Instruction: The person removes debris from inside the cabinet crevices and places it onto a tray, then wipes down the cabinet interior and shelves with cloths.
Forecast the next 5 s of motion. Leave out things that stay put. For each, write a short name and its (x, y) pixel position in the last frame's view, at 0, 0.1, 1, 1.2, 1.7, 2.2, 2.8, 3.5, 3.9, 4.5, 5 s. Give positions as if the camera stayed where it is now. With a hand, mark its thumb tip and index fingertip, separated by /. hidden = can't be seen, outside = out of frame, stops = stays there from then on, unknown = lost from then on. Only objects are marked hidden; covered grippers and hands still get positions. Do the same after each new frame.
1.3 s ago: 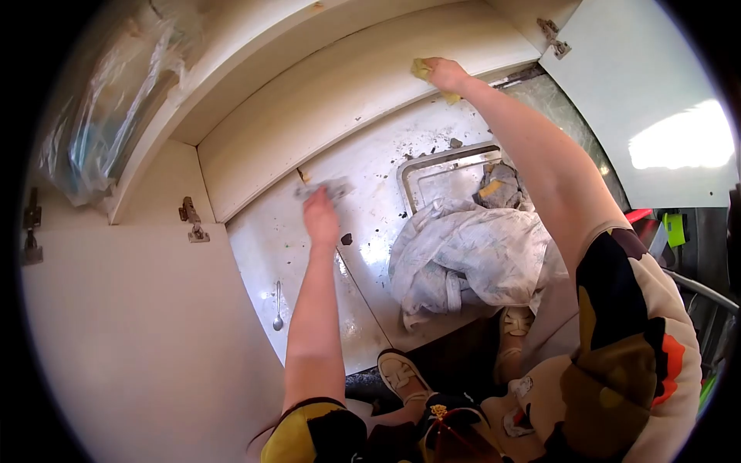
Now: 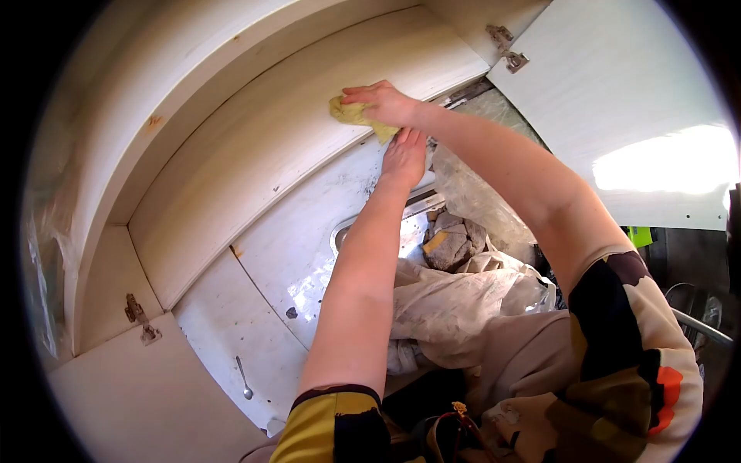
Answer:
dirty grey-white rag: (424, 148) (425, 150) (468, 92) (465, 94) (455, 109) (408, 149) (388, 171) (380, 166) (342, 186) (405, 185) (396, 201)
left hand: (419, 153)/(425, 133) (417, 157)/(423, 136) (490, 117)/(485, 96) (492, 118)/(484, 96) (447, 125)/(444, 115) (404, 153)/(405, 143) (371, 169)/(366, 144) (371, 178)/(385, 162) (329, 214)/(346, 203) (382, 199)/(405, 197) (376, 218)/(410, 208)

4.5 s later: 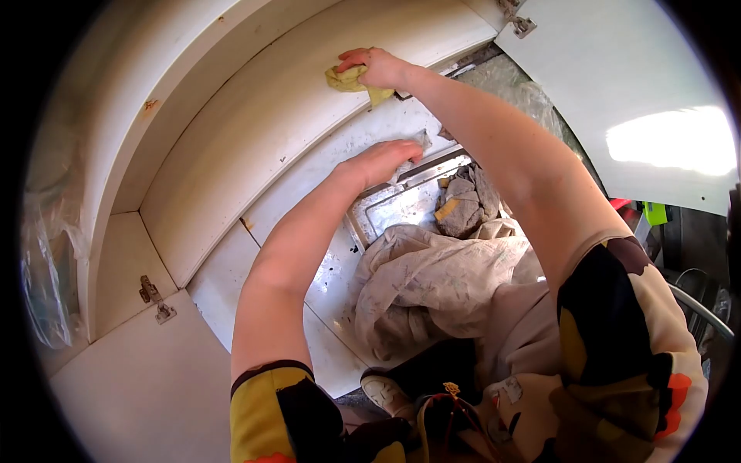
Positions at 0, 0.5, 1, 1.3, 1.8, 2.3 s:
dirty grey-white rag: (413, 150) (404, 166) (395, 179) (447, 145) (392, 174) (310, 288)
left hand: (391, 165)/(414, 162) (385, 184)/(419, 173) (382, 182)/(401, 173) (441, 141)/(450, 135) (381, 179)/(390, 168) (302, 291)/(303, 279)
right hand: (360, 77)/(335, 73) (358, 76)/(335, 71) (361, 76)/(338, 70) (361, 75)/(336, 69) (343, 70)/(338, 64) (363, 79)/(341, 66)

